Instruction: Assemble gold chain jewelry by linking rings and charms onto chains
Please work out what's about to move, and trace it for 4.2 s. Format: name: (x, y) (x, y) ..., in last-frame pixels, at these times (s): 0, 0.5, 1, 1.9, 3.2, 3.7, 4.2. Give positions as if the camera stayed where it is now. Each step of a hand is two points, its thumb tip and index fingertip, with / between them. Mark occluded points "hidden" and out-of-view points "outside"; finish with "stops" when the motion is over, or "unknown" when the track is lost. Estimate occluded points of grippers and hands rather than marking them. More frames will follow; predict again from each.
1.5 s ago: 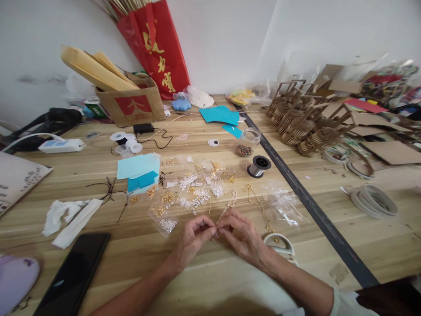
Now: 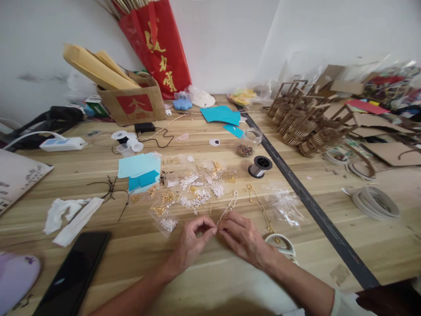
left hand: (217, 229)/(215, 235) (219, 229)/(217, 235) (220, 230)/(220, 230) (218, 228)/(217, 237) (212, 219)/(208, 225) (213, 221)/(211, 227) (214, 218)/(212, 225)
right hand: (221, 231)/(216, 235) (222, 229)/(222, 234) (222, 226)/(223, 232) (218, 235)/(219, 234) (220, 231)/(217, 233) (213, 242)/(218, 234) (221, 227)/(221, 234)

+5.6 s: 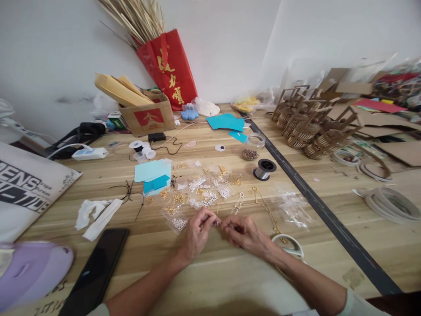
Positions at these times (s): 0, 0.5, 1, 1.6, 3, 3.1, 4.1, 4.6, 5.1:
gold and white beaded chain: (235, 209) (234, 211) (237, 207) (236, 206) (233, 209) (233, 210) (232, 211) (229, 216) (230, 212)
white-handled scissors: (280, 246) (280, 246) (280, 246) (280, 246) (280, 246) (280, 246) (280, 246) (280, 246) (272, 250)
left hand: (216, 216)/(217, 223) (214, 211)/(213, 218) (216, 223)/(220, 220) (221, 226)/(221, 229) (223, 232)/(221, 237) (224, 233)/(222, 238) (221, 229)/(220, 231) (218, 226)/(216, 230) (217, 223)/(215, 227)
right hand: (224, 230)/(224, 236) (224, 234)/(224, 240) (226, 225)/(225, 230) (226, 225)/(226, 230) (223, 232)/(215, 225) (224, 232)/(215, 227) (229, 224)/(228, 229) (267, 221)/(257, 215) (281, 262)/(262, 245)

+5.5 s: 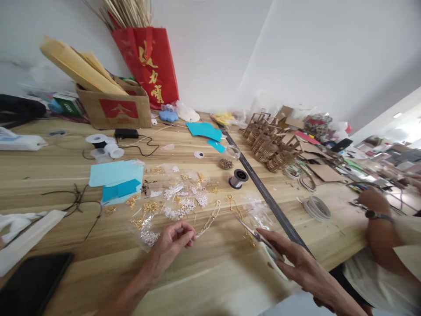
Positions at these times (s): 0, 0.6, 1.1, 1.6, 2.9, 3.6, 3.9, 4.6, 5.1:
gold and white beaded chain: (210, 220) (209, 220) (209, 220) (210, 219) (208, 221) (208, 221) (205, 216) (203, 212) (200, 198)
white-handled scissors: (262, 243) (225, 264) (216, 250) (217, 246) (230, 248) (210, 271) stops
left hand: (196, 233)/(193, 236) (191, 227)/(191, 234) (195, 233)/(193, 235) (193, 236)/(196, 238) (197, 234)/(196, 237) (190, 223)/(191, 225) (193, 219)/(192, 220) (211, 198)/(208, 198) (199, 177)/(195, 179)
right hand: (269, 259)/(258, 231) (237, 296)/(225, 250) (225, 269)/(211, 241) (224, 257)/(209, 241) (228, 254)/(218, 236) (220, 273)/(203, 268) (219, 272)/(200, 265) (199, 225)/(202, 229) (201, 215)/(200, 220)

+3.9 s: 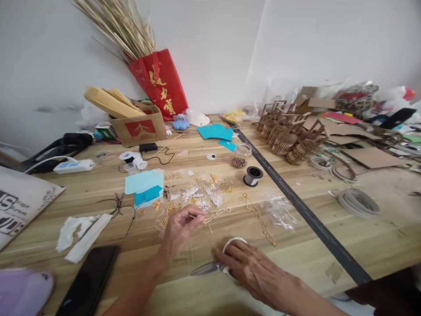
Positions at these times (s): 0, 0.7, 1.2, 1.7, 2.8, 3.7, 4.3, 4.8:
gold and white beaded chain: (216, 214) (212, 211) (207, 199) (212, 193) (238, 191) (263, 184) (261, 177) (257, 172)
left hand: (205, 218)/(205, 219) (216, 198)/(213, 198) (202, 180)/(200, 182) (202, 179)/(201, 177) (239, 178)/(236, 179) (279, 162)/(275, 162) (282, 154)/(278, 154) (278, 150)/(273, 151)
right hand: (236, 268)/(216, 260) (212, 223)/(215, 227) (210, 214)/(212, 219) (224, 202)/(223, 206) (274, 218)/(266, 215) (264, 203)/(257, 190) (256, 179)/(254, 185) (255, 176)/(253, 182)

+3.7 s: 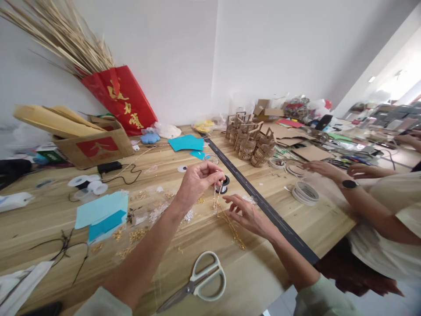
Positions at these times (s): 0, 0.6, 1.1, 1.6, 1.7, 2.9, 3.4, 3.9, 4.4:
gold and white beaded chain: (216, 197) (220, 187) (218, 182) (223, 186) (224, 191) (231, 225) (232, 210) (226, 185) (224, 184)
left hand: (226, 174)/(224, 174) (231, 165)/(229, 166) (229, 162)/(227, 162) (231, 177)/(233, 179) (238, 209)/(241, 212) (251, 259)/(257, 264) (241, 201)/(242, 200) (236, 165)/(234, 166) (232, 163)/(232, 164)
right hand: (228, 211)/(222, 199) (219, 189)/(219, 194) (218, 186)/(218, 191) (224, 195)/(225, 200) (231, 211)/(231, 215) (230, 211)/(228, 213) (231, 202)/(232, 207) (230, 192)/(228, 190) (229, 179)/(227, 169)

